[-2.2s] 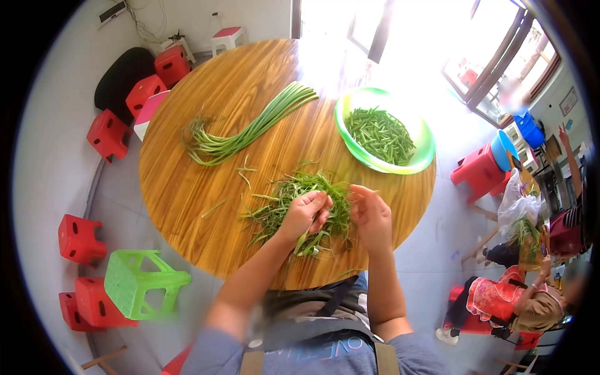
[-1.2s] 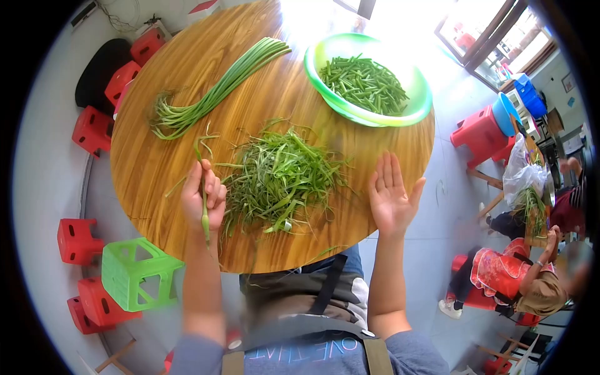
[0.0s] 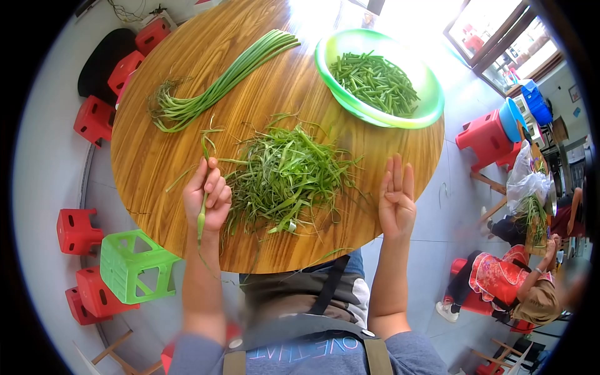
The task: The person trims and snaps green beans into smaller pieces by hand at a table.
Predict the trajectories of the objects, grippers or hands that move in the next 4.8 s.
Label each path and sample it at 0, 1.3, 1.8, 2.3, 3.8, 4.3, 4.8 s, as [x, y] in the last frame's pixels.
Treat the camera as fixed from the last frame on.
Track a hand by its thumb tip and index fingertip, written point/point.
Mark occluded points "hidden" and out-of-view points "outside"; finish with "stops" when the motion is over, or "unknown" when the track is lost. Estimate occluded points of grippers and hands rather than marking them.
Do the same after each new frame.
right hand: [391, 195]/[406, 169] [403, 187]/[408, 209] [403, 193]/[409, 212] [407, 192]/[412, 209] [425, 183]/[411, 165] [394, 194]/[408, 159] [395, 192]/[408, 177]

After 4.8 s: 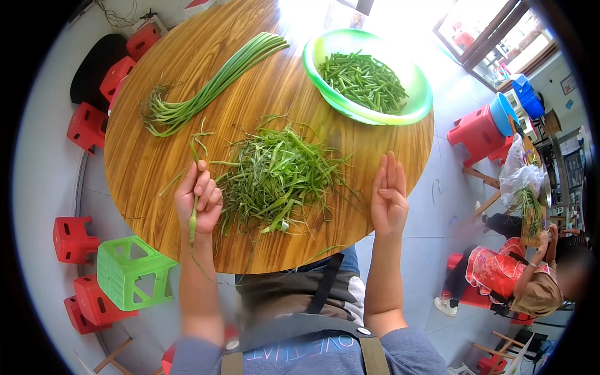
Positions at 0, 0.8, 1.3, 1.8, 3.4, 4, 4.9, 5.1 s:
right hand: [385, 189]/[398, 173] [396, 183]/[400, 207] [396, 184]/[402, 207] [398, 189]/[403, 202] [390, 185]/[399, 204] [396, 187]/[400, 206] [401, 187]/[404, 205] [409, 188]/[407, 192]

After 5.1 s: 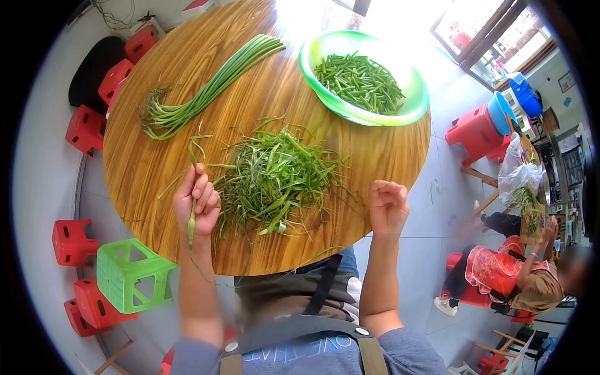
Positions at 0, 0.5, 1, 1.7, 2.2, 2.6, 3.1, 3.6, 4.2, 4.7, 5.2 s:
green garlic scape stalk: [194, 204] [192, 206] [192, 211] [188, 213] [188, 212] [195, 205] [257, 196] [307, 200] [305, 192] [238, 162] [289, 163]
left hand: [188, 168]/[197, 169] [189, 171]/[197, 169] [187, 170]/[195, 167] [186, 166]/[197, 165] [185, 166]/[197, 164] [195, 167]/[203, 166] [264, 167]/[276, 187] [307, 197]/[310, 211] [297, 174]/[300, 192] [217, 76]/[241, 83] [290, 110]/[297, 108]
right hand: [406, 188]/[404, 192] [422, 181]/[402, 158] [420, 182]/[403, 159] [417, 182]/[400, 164] [421, 182]/[405, 164] [412, 179]/[396, 166] [310, 179]/[310, 161] [322, 185]/[318, 191] [312, 200]/[318, 203] [349, 184]/[354, 185] [300, 185]/[306, 162]

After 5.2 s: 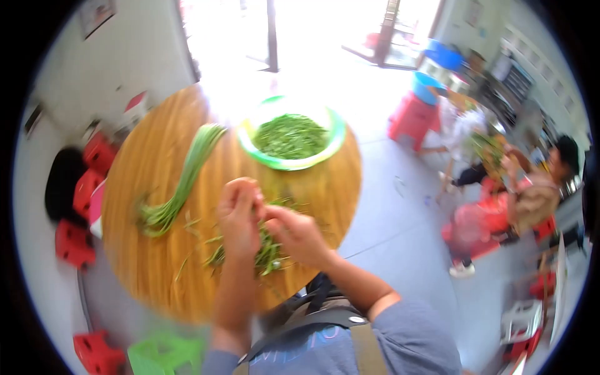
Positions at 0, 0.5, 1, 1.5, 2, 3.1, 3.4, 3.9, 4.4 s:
green garlic scape stalk: [259, 214] [290, 208] [306, 209] [281, 201] [289, 200] [315, 218] [321, 239] [321, 190] [305, 225]
left hand: [248, 186]/[251, 183] [282, 210]/[282, 199] [295, 215]/[299, 206] [271, 203]/[271, 196] [279, 201]/[277, 192] [296, 216]/[300, 211] [252, 191]/[261, 187] [274, 202]/[274, 196] [228, 189]/[237, 181]
right hand: [270, 224]/[268, 210] [304, 213]/[303, 211] [321, 208]/[320, 209] [289, 218]/[290, 211] [298, 216]/[292, 214] [305, 218]/[312, 212] [292, 237]/[297, 231] [297, 201]/[294, 188] [283, 227]/[284, 220]

